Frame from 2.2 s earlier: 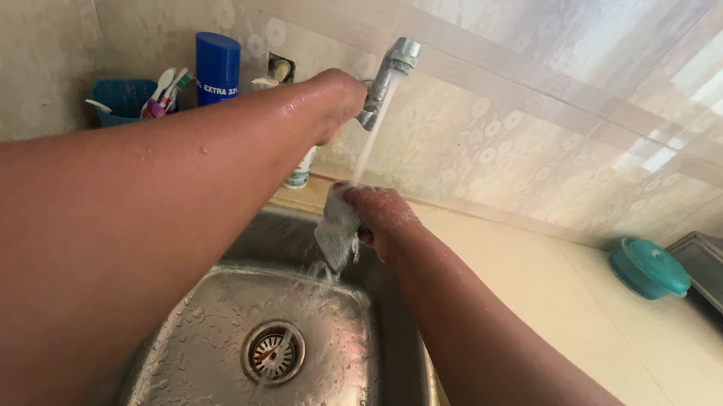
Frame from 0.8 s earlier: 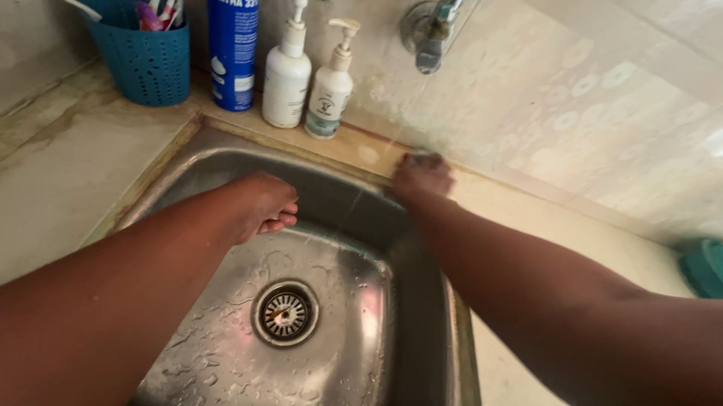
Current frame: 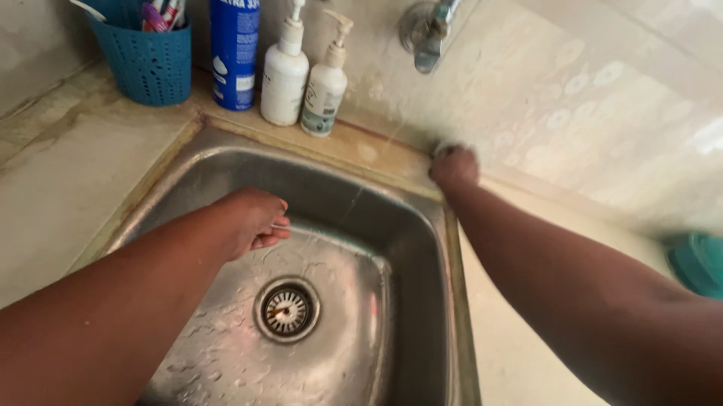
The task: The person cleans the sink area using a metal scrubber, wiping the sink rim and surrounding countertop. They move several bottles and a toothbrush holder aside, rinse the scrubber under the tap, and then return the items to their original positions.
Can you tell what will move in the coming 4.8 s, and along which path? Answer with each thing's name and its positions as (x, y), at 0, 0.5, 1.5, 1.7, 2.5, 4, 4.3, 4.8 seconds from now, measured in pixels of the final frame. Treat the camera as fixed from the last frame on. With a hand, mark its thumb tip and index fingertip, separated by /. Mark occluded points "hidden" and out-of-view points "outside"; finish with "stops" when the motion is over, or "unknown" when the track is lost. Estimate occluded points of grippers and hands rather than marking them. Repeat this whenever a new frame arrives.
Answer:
grey metal mesh scrubber cloth: (445, 148) (273, 240) (322, 233) (343, 197) (371, 201) (365, 149) (377, 160) (385, 168)
chrome tap handle: (427, 53) (427, 53) (435, 50) (420, 55) (427, 71) stops
left hand: (281, 208)/(286, 212) (271, 202)/(278, 206) (440, 41)/(447, 24) (436, 26)/(443, 33) (362, 189)/(357, 188) (363, 200)/(366, 154) (375, 207)/(376, 155) (379, 213)/(386, 160)
right hand: (442, 152)/(445, 159) (297, 239)/(282, 225) (334, 229)/(327, 217) (363, 185)/(356, 186) (372, 182)/(364, 170) (370, 183)/(378, 157) (387, 193)/(387, 166) (403, 195)/(397, 167)

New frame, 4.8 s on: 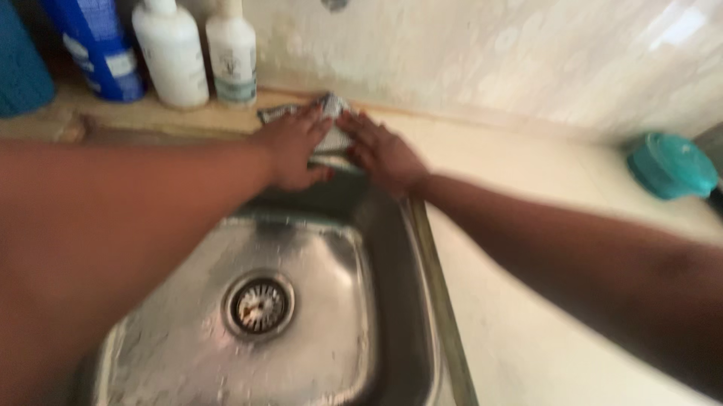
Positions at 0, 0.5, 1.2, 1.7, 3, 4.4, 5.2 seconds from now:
grey metal mesh scrubber cloth: (328, 124) (364, 121) (372, 121) (392, 153) (333, 121) (327, 116) (326, 238)
left hand: (331, 174)/(328, 115) (367, 164)/(363, 118) (379, 164)/(367, 114) (372, 183)/(389, 145) (319, 174)/(325, 118) (302, 103)/(309, 99) (249, 92)/(247, 95)
right hand: (351, 150)/(340, 120) (373, 143)/(379, 118) (397, 133)/(377, 115) (421, 173)/(407, 158) (366, 131)/(345, 118) (353, 95)/(333, 88) (327, 191)/(309, 183)

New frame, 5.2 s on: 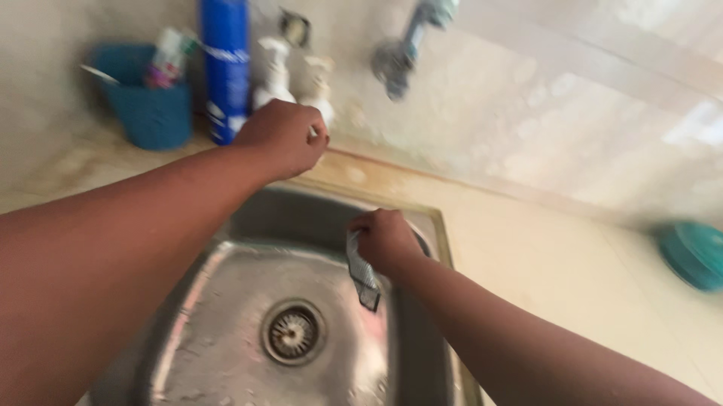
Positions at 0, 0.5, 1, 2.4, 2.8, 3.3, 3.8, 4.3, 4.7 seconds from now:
grey metal mesh scrubber cloth: (363, 273) (335, 193) (324, 287) (331, 273) (353, 216) (365, 153) (349, 147) (370, 154) (385, 157)
blue shaving foam can: (227, 65) (227, 65) (221, 57) (210, 61) (220, 64) stops
left hand: (321, 146)/(318, 147) (248, 110)/(246, 96) (225, 10)/outside (236, 10)/outside (228, 21)/(212, 2) (300, 233)/(315, 197) (339, 220)/(351, 166) (356, 211)/(369, 161) (364, 207)/(370, 164)
right hand: (369, 231)/(353, 223) (367, 204)/(349, 186) (355, 264)/(334, 261) (369, 261)/(349, 245) (381, 199)/(373, 184) (363, 171)/(364, 155) (355, 171)/(345, 150) (378, 182)/(373, 164) (368, 196)/(369, 180)

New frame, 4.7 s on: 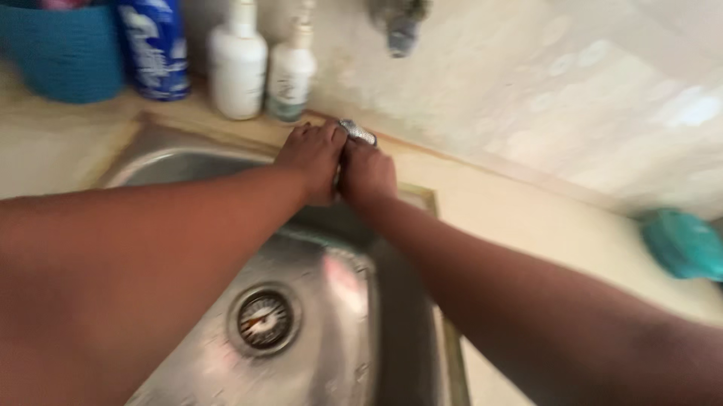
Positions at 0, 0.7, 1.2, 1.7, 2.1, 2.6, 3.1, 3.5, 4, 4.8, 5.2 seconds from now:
grey metal mesh scrubber cloth: (355, 134) (262, 253) (308, 224) (348, 198) (356, 191) (357, 146) (316, 143) (345, 164) (292, 189) (331, 165) (367, 164)
chrome tap handle: (400, 37) (400, 37) (391, 51) (391, 46) (355, 23) (355, 23) (376, 38) stops
left hand: (331, 192)/(337, 142) (249, 236)/(254, 208) (296, 199)/(300, 175) (346, 161)/(359, 151) (363, 153)/(366, 149) (326, 33)/(328, 45) (386, 28)/(404, 21) (322, 92)/(332, 70) (280, 182)/(277, 182) (313, 164)/(319, 148) (293, 203)/(314, 176)
right hand: (336, 178)/(337, 160) (294, 204)/(297, 189) (388, 90)/(392, 23) (384, 105)/(388, 28) (381, 134)/(368, 147) (351, 135)/(350, 140) (345, 144)/(324, 148) (341, 153)/(346, 157) (330, 153)/(327, 165) (340, 129)/(335, 115) (367, 173)/(369, 149)

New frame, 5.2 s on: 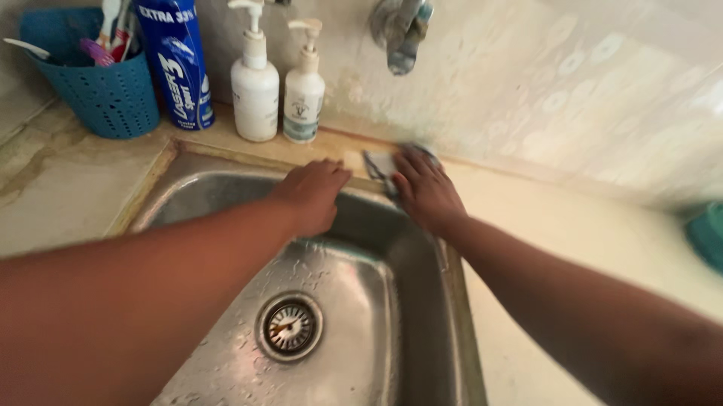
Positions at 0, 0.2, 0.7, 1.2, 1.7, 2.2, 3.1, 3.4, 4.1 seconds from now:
grey metal mesh scrubber cloth: (393, 166) (409, 177) (337, 252) (239, 222) (214, 264) (208, 260) (197, 227) (236, 102) (282, 164)
large white pump bottle: (255, 95) (255, 95) (255, 95) (255, 95) (255, 95) (255, 95) (255, 95) (246, 99) (302, 110)
small white pump bottle with green label: (303, 100) (303, 100) (303, 100) (303, 100) (306, 100) (316, 104) (300, 112) (295, 118) (343, 121)
left hand: (324, 205)/(343, 178) (307, 233)/(317, 196) (240, 305)/(226, 254) (243, 247)/(224, 246) (200, 280)/(201, 247) (189, 257)/(220, 239) (180, 231)/(180, 218) (258, 118)/(217, 93) (326, 142)/(281, 96)
right hand: (393, 174)/(395, 151) (425, 189)/(423, 187) (363, 244)/(346, 236) (279, 151)/(283, 165) (292, 126)/(330, 103) (302, 122)/(335, 98) (287, 140)/(323, 108) (275, 134)/(319, 91) (329, 145)/(355, 121)

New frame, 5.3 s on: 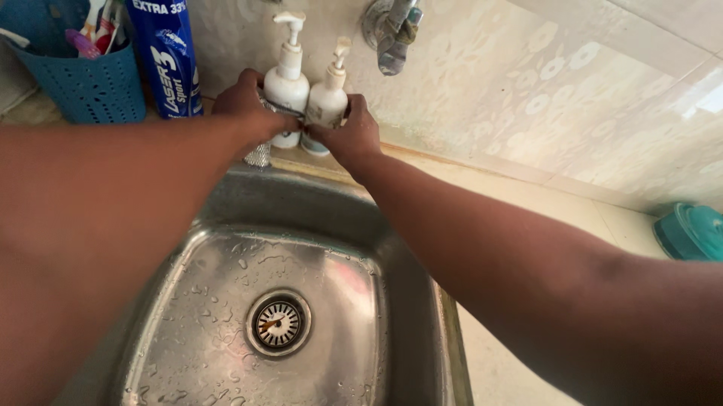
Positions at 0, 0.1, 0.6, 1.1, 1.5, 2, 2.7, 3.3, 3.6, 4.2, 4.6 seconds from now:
grey metal mesh scrubber cloth: (260, 150) (260, 156) (269, 216) (300, 216) (351, 195) (372, 167) (377, 192) (233, 92) (125, 18) (293, 107) (404, 167)
blue shaving foam can: (167, 51) (167, 51) (167, 51) (167, 51) (167, 51) (167, 51) (167, 51) (167, 51) (156, 50) (323, 81) (419, 135)
large white pump bottle: (286, 97) (288, 101) (303, 141) (342, 158) (403, 141) (419, 121) (435, 131) (431, 129) (431, 129) (431, 129) hidden
small white pump bottle with green label: (325, 111) (328, 112) (370, 145) (479, 187) (500, 157) (490, 141) (491, 149) (497, 148) stops
left hand: (299, 130)/(267, 86) (301, 131)/(268, 86) (317, 175)/(273, 126) (355, 191)/(311, 137) (400, 170)/(372, 125) (415, 149)/(389, 108) (423, 170)/(378, 127) (216, 60)/(149, 36) (220, 40)/(163, 16) (344, 41)/outside (467, 112)/(396, 47)
right hand: (308, 131)/(343, 103) (312, 135)/(347, 106) (338, 168)/(379, 133) (402, 181)/(426, 148) (423, 167)/(452, 139) (428, 150)/(451, 128) (430, 168)/(458, 149) (424, 217)/(445, 198) (418, 213)/(436, 193) (404, 192)/(435, 163) (377, 185)/(412, 148)

